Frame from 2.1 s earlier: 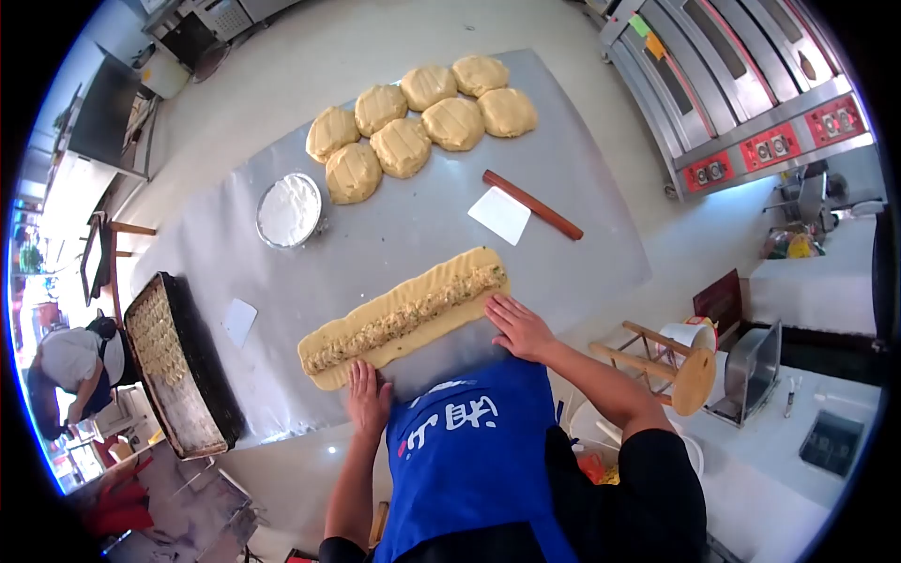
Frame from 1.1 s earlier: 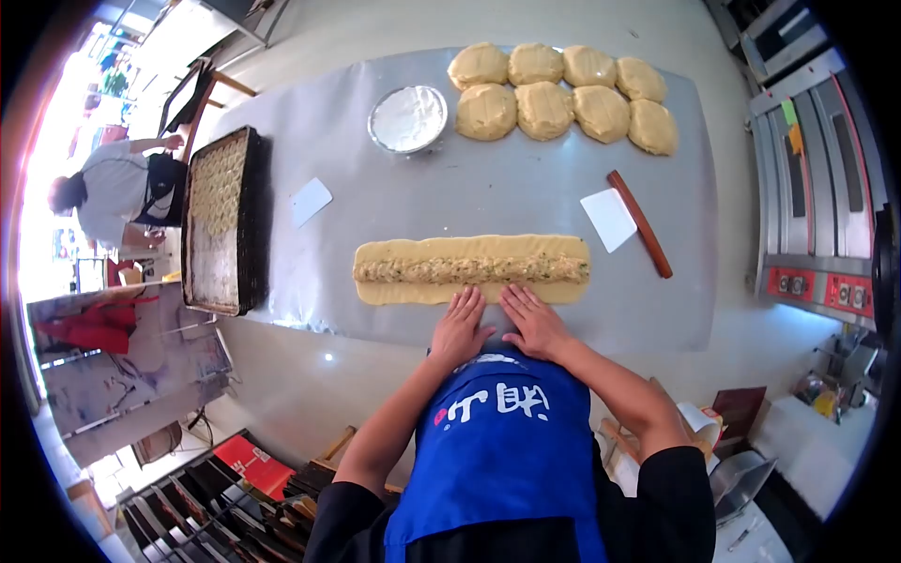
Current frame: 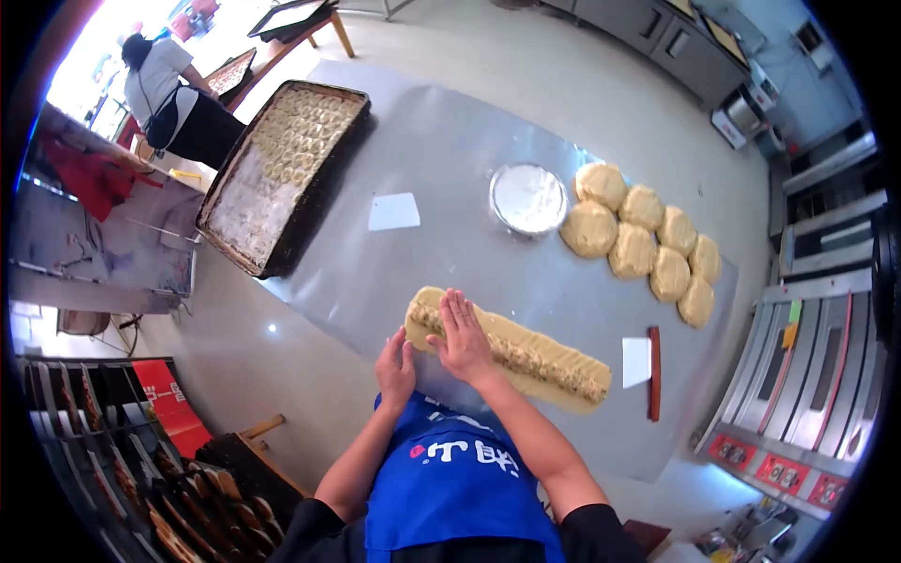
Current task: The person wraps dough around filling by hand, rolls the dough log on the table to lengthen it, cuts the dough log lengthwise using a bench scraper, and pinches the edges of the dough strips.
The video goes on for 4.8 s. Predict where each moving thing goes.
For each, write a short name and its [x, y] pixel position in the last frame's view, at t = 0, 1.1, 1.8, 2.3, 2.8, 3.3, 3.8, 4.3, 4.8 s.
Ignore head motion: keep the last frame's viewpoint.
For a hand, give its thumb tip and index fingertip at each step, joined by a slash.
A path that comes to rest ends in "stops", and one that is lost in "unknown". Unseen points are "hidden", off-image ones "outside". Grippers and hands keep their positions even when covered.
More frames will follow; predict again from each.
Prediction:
white plastic bench scraper: [636, 360] [631, 357] [547, 301] [494, 266] [431, 321] [521, 295] [497, 361] [523, 327] [623, 329]
left hand: [407, 342]/[403, 328] [438, 356]/[434, 341] [427, 352]/[422, 342] [428, 321]/[402, 292] [421, 324]/[422, 301] [456, 344]/[453, 312] [468, 352]/[468, 328] [497, 368]/[495, 335] [533, 382]/[534, 355]
right hand: [427, 336]/[446, 295] [618, 365]/[650, 354] [553, 301]/[558, 291] [487, 259]/[494, 245] [435, 330]/[423, 322] [518, 291]/[524, 276] [518, 367]/[507, 356] [527, 333]/[528, 323] [631, 331]/[634, 323]

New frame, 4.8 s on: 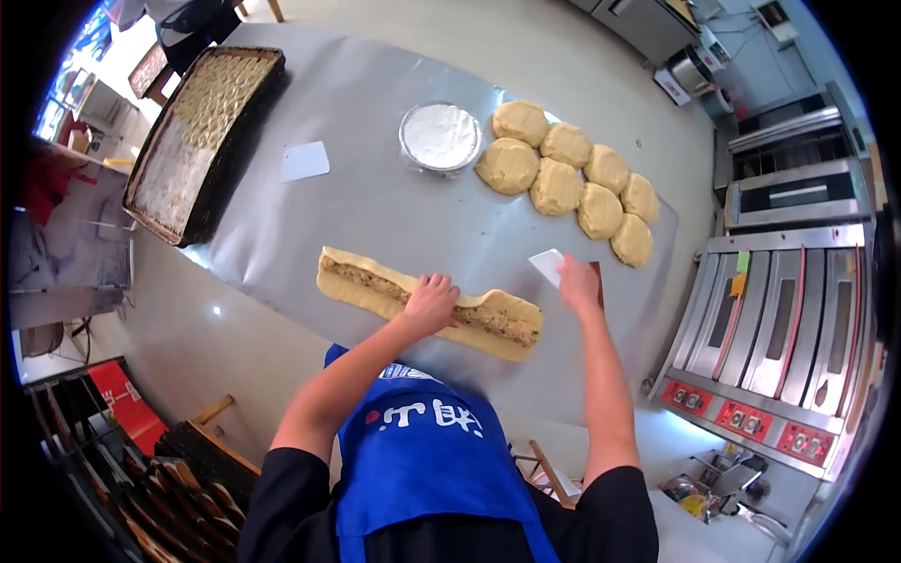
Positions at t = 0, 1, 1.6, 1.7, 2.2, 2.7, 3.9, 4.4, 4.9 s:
white plastic bench scraper: [552, 267] [538, 292] [565, 285] stops
left hand: [456, 326]/[453, 297] [495, 339]/[496, 311] [508, 347]/[515, 323] [507, 348]/[514, 324] [516, 347]/[526, 327] [501, 334]/[521, 297] [431, 325]/[442, 286] [397, 316]/[408, 275] [364, 312]/[370, 269]
right hand: [558, 268]/[562, 260] [547, 285]/[551, 275] [576, 302]/[588, 279] [552, 326]/[555, 300] [540, 348]/[537, 333] [522, 317]/[533, 301] [456, 337]/[473, 307] [418, 322]/[436, 290] [389, 318]/[399, 284]

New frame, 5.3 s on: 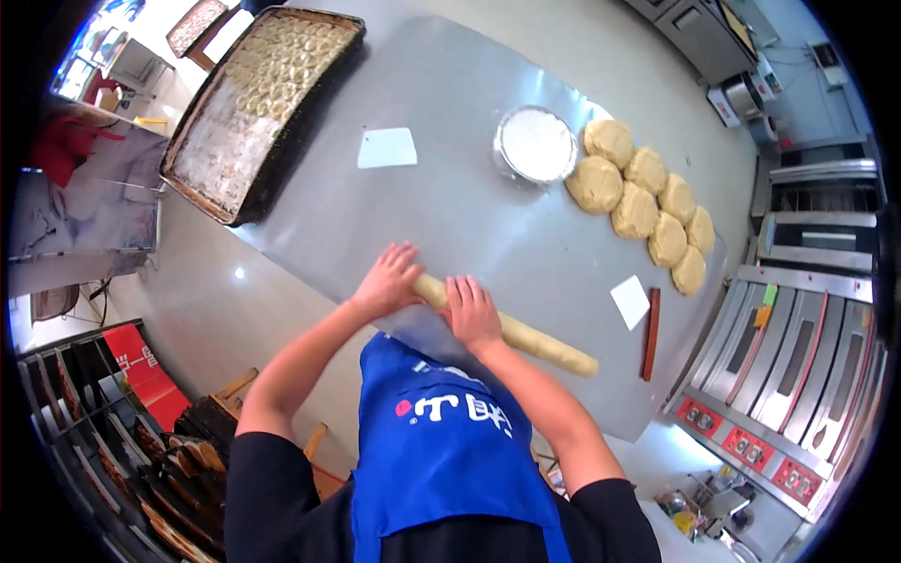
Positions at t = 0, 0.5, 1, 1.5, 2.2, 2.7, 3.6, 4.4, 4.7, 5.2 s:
long filled dough: [489, 321] [478, 314] [481, 313] [465, 320] [456, 317] [458, 321] [498, 325] [513, 331] [519, 335] [521, 335]
left hand: [422, 301]/[423, 264] [396, 274]/[400, 262] [372, 283]/[379, 277] [410, 317]/[404, 289] [394, 313]/[388, 288] [354, 307]/[347, 292] [477, 332]/[489, 301] [547, 365]/[567, 333] [560, 373]/[573, 344] [576, 375]/[585, 347]
right hand: [438, 309]/[453, 274] [420, 303]/[431, 272] [401, 283]/[405, 257] [407, 276]/[411, 246] [402, 285]/[396, 257] [396, 295]/[398, 261] [492, 339]/[511, 308] [569, 373]/[590, 345] [577, 377]/[593, 350] [586, 372]/[600, 350]

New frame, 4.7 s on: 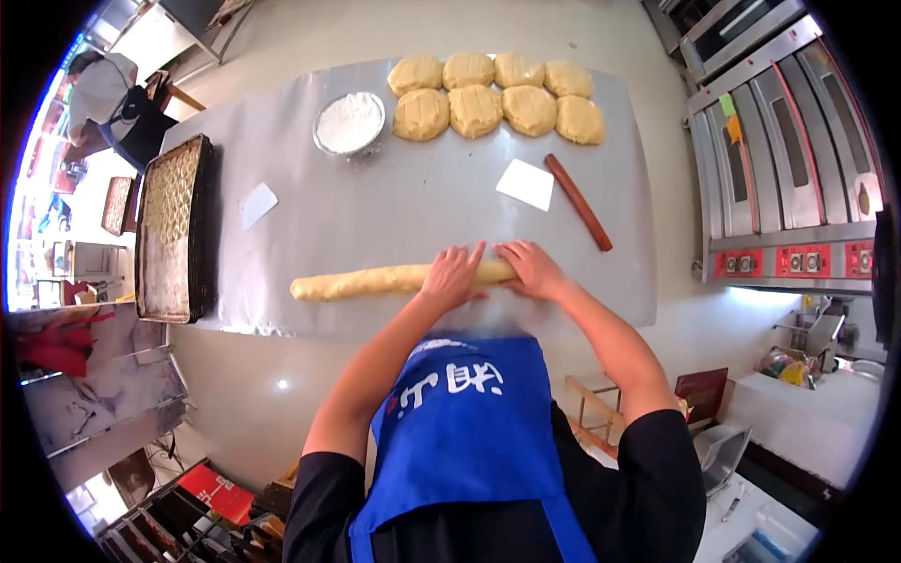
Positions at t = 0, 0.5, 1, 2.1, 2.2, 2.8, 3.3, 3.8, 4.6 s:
long filled dough: [411, 279] [414, 277] [416, 278] [401, 303] [401, 304] [390, 287] [397, 288] [411, 278] [418, 280]
left hand: [484, 293]/[478, 257] [502, 286]/[495, 253] [500, 306]/[506, 262] [392, 329]/[380, 285] [379, 331]/[372, 284] [347, 308]/[332, 284] [442, 323]/[453, 274] [452, 297]/[444, 266] [482, 292]/[475, 260]
right hand: [503, 286]/[497, 251] [515, 276]/[506, 246] [530, 291]/[529, 266] [412, 319]/[414, 282] [410, 320]/[410, 282] [367, 299]/[365, 263] [462, 282]/[479, 250] [475, 297]/[485, 263] [514, 289]/[517, 254]

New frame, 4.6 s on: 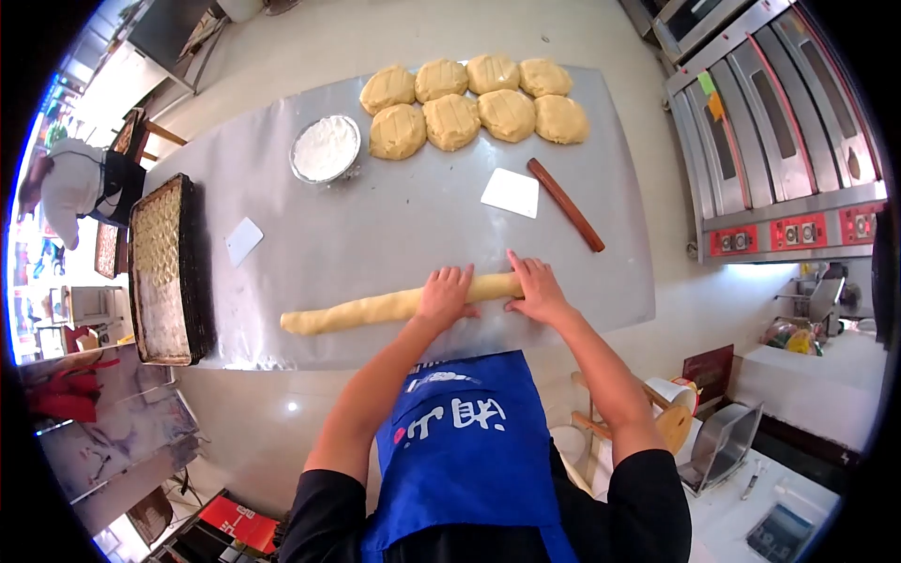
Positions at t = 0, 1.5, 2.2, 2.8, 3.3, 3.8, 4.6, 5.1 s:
long filled dough: [411, 303] [422, 303] [400, 308] [380, 312] [375, 314] [364, 314] [342, 318] [333, 319]
left hand: [477, 308]/[466, 277] [475, 274]/[449, 239] [403, 292]/[379, 270] [352, 322]/[328, 287] [323, 337]/[302, 307] [315, 344]/[283, 302] [274, 357]/[294, 345] [277, 344]/[283, 336]
right hand: [509, 302]/[509, 266] [522, 231]/[537, 217] [436, 271]/[454, 233] [379, 303]/[386, 267] [344, 336]/[332, 294] [306, 304]/[311, 279] [295, 330]/[290, 308] [302, 352]/[290, 332]

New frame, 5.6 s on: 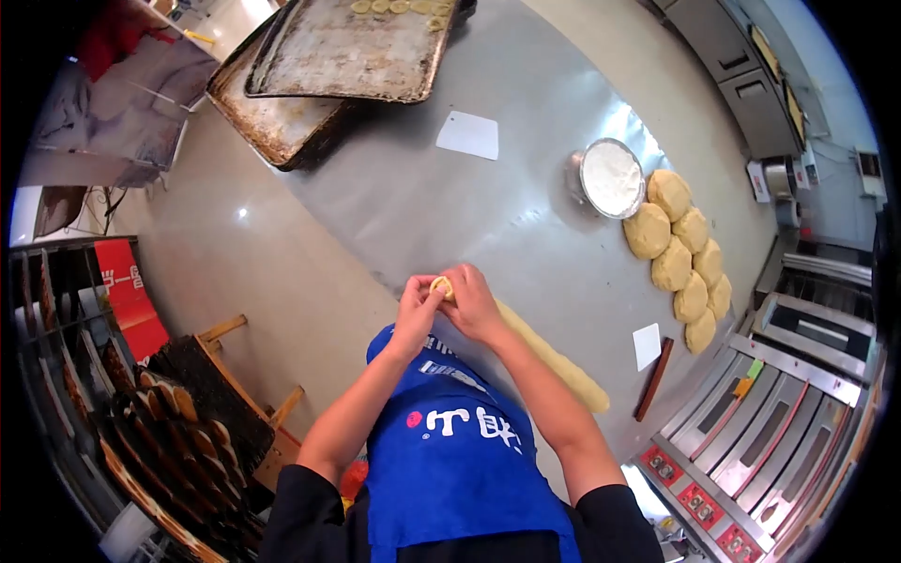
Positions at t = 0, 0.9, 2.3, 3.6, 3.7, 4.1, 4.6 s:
long filled dough: [522, 334] [537, 348] [527, 340] [527, 340] [531, 341] [532, 343] [537, 349]
left hand: [443, 287]/[440, 278] [496, 270]/[486, 226] [417, 247]/[413, 238] [434, 260]/[429, 253] [442, 266]/[439, 257] [501, 281]/[497, 244] [555, 334]/[566, 296]
right hand: [439, 300]/[446, 277] [598, 373]/[620, 359] [451, 310]/[474, 276] [431, 283]/[449, 256] [444, 296]/[475, 262] [492, 322]/[537, 296] [566, 390]/[598, 385]

